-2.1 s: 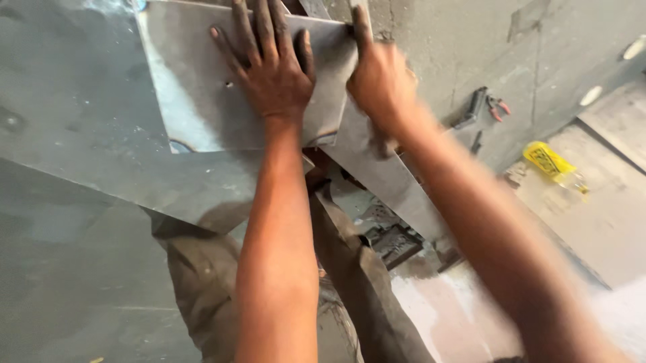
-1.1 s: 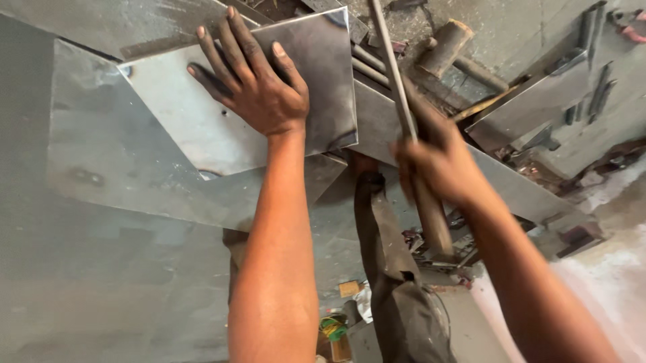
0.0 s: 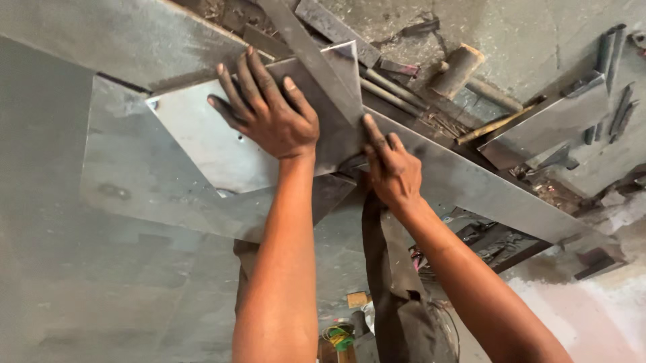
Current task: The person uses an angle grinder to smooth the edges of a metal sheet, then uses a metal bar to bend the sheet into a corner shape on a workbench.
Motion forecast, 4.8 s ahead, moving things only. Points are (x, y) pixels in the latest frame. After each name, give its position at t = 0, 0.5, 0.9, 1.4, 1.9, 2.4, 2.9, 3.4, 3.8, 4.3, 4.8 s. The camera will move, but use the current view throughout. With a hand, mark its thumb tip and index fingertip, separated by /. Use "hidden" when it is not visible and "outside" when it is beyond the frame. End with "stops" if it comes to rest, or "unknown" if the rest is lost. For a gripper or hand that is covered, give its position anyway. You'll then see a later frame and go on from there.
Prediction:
welded steel sheet panel: (268, 121) (254, 80) outside outside outside outside outside hidden hidden hidden hidden
welded steel sheet panel: (547, 123) (547, 123) (547, 123) (547, 130) (533, 134) outside (333, 137) (322, 126) (280, 144) (266, 149) (261, 156)
flat file with wooden handle: (343, 101) (450, 99) (445, 251) (503, 228) (484, 222) (495, 228) (492, 196) stops
wooden mallet: (472, 83) (472, 83) (472, 83) (472, 83) (472, 83) (472, 83) (472, 83) (461, 78) (475, 94) (399, 114) (347, 97)
left hand: (283, 78)/(249, 49) (278, 43)/(236, 14) (428, 43)/(405, 28) (535, 130)/(529, 88) (523, 128)/(520, 96) (645, 130)/(644, 80) (285, 117)/(264, 106) (282, 104)/(247, 88) (266, 108)/(220, 94) (267, 101)/(222, 90) (263, 101)/(210, 89)
right hand: (366, 138)/(369, 104) (420, 128)/(466, 94) (435, 266)/(446, 254) (503, 242)/(500, 237) (480, 239)/(483, 234) (474, 244)/(501, 240) (498, 219)/(525, 215) (475, 96)/(485, 88) (432, 144)/(449, 139) (370, 143)/(385, 135) (356, 140)/(372, 128)

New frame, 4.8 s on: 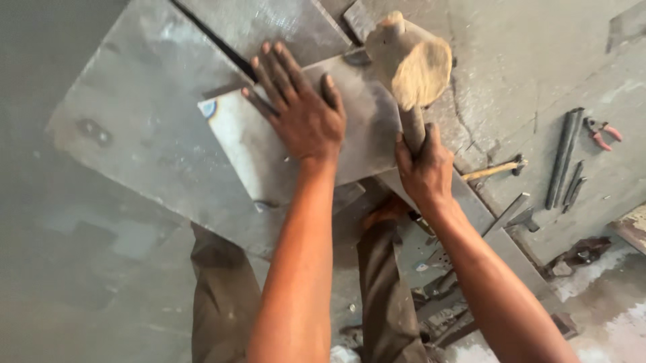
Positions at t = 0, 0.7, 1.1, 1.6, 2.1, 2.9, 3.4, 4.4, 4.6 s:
welded steel sheet panel: (303, 131) (365, 93) (378, 42) (380, 34) (388, 29) (358, 111) (285, 142) (432, 139) (437, 138)
wooden mallet: (410, 86) outside outside outside outside (445, 93) (416, 95) (499, 80) (499, 80)
left hand: (324, 72)/(275, 45) (327, 76)/(278, 47) (331, 70)/(281, 41) (330, 69)/(281, 41) (330, 67)/(282, 38) (322, 73)/(277, 48) (324, 75)/(280, 54) (349, 98)/(339, 71) (357, 86)/(349, 52)
right hand: (399, 137)/(417, 128) (463, 30)/(471, 38) outside outside outside (432, 139)/(450, 140) (399, 127)/(418, 117) (445, 257)/(464, 261) (456, 255)/(463, 260)

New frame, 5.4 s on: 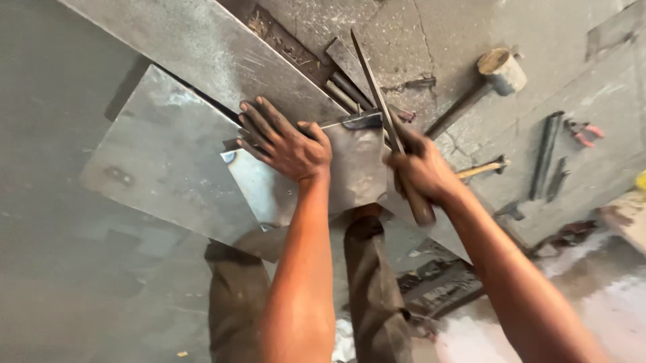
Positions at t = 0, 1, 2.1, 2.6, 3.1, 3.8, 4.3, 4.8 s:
welded steel sheet panel: (308, 171) (309, 164) (307, 174) (305, 174) (296, 175) (315, 170) (323, 164) (327, 166)
flat file with wooden handle: (392, 131) (410, 216) (389, 115) (390, 148) (417, 158) (400, 103) (402, 119) (409, 92)
left hand: (300, 122)/(255, 97) (301, 116)/(255, 90) (305, 114)/(255, 96) (306, 115)/(260, 97) (300, 109)/(247, 105) (309, 113)/(269, 93) (302, 117)/(268, 89) (303, 110)/(281, 94)
right hand: (391, 163)/(385, 125) (422, 252)/(414, 192) (417, 137)/(408, 87) (413, 147)/(379, 111) (452, 168)/(418, 122) (417, 119)/(406, 65) (390, 129)/(404, 79) (388, 86)/(414, 43)

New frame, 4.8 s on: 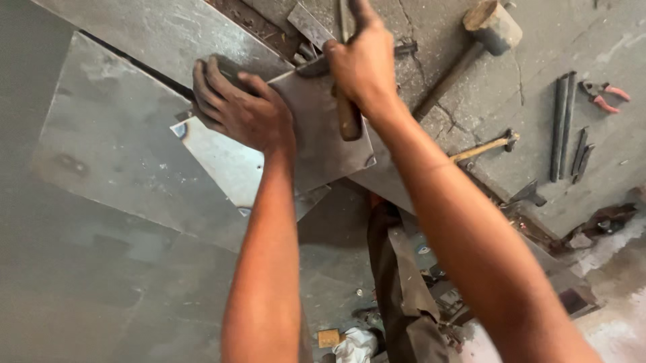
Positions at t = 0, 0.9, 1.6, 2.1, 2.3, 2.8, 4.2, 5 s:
welded steel sheet panel: (278, 139) (286, 144) (280, 141) (277, 136) (275, 133) (274, 134) (272, 133) (283, 124)
flat file with wooden handle: (345, 35) (413, 204) (405, 187) (328, 128) (331, 138) (370, 172) (327, 136) (331, 96)
left hand: (240, 75)/(211, 58) (235, 120)/(207, 150) (236, 106)/(203, 136) (236, 105)/(205, 135) (235, 101)/(203, 134) (234, 102)/(203, 133) (231, 100)/(202, 125) (237, 97)/(209, 122)
right hand: (332, 40)/outside (410, 237)/(417, 176) (408, 223)/(390, 144) (323, 133)/(316, 70) (327, 130)/(323, 67) (364, 187)/(352, 117) (363, 180)/(335, 127) (362, 140)/(341, 96)

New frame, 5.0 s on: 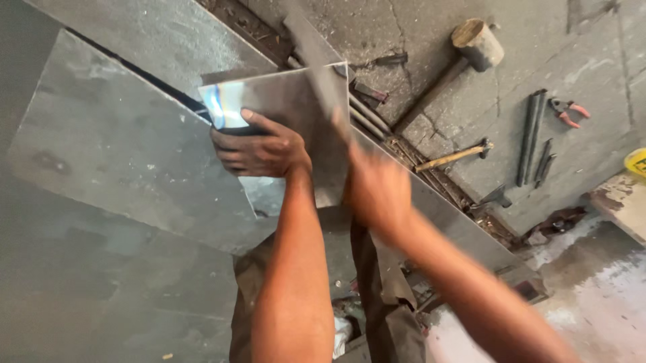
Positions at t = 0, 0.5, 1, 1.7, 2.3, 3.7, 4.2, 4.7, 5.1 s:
welded steel sheet panel: (285, 136) (289, 135) (291, 136) (286, 149) (258, 154) (272, 158) (277, 160) (275, 164) (280, 172)
flat file with wooden handle: (335, 116) (368, 118) (347, 75) (409, 269) (413, 245) (368, 141) (365, 119) (387, 206) (408, 116)
left hand: (242, 109)/(211, 130) (248, 112)/(213, 134) (246, 112)/(211, 132) (243, 176)/(248, 164) (254, 135)/(213, 132) (303, 118)/(260, 99) (304, 115)/(261, 95) (302, 114)/(260, 95) (304, 117)/(266, 96)
right hand: (361, 158)/(345, 118) (369, 150)/(365, 81) (336, 85)/(365, 28) (390, 292)/(411, 263) (401, 283)/(417, 230) (368, 155)/(356, 115) (362, 151)/(364, 105) (388, 235)/(379, 174) (407, 135)/(392, 74)

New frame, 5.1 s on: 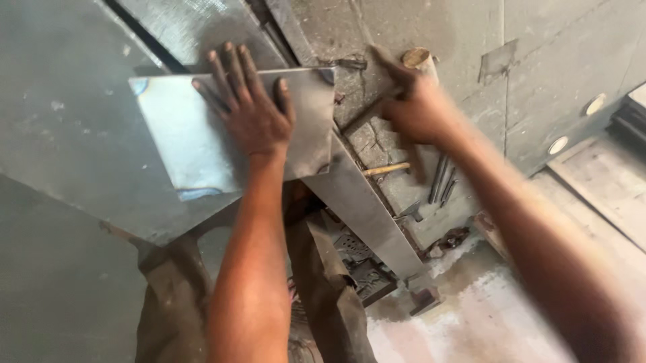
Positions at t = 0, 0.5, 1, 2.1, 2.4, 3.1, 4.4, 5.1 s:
welded steel sheet panel: (240, 131) (240, 121) (241, 118) (248, 122) (258, 118) (272, 109) (262, 128) (266, 127)
flat file with wooden handle: (389, 91) (382, 88) (435, 129) (330, 115) (368, 89) (334, 145) (367, 209) (345, 93)
left hand: (280, 74)/(240, 42) (277, 73)/(242, 42) (280, 66)/(247, 33) (275, 70)/(248, 38) (278, 73)/(254, 40) (278, 70)/(258, 38) (224, 87)/(182, 109) (230, 88)/(186, 109)
right hand: (386, 108)/(379, 48) (391, 115)/(358, 75) (449, 147)/(397, 101) (340, 161)/(339, 110) (363, 92)/(369, 34) (314, 178)/(337, 134) (361, 246)/(368, 192) (332, 108)/(339, 70)

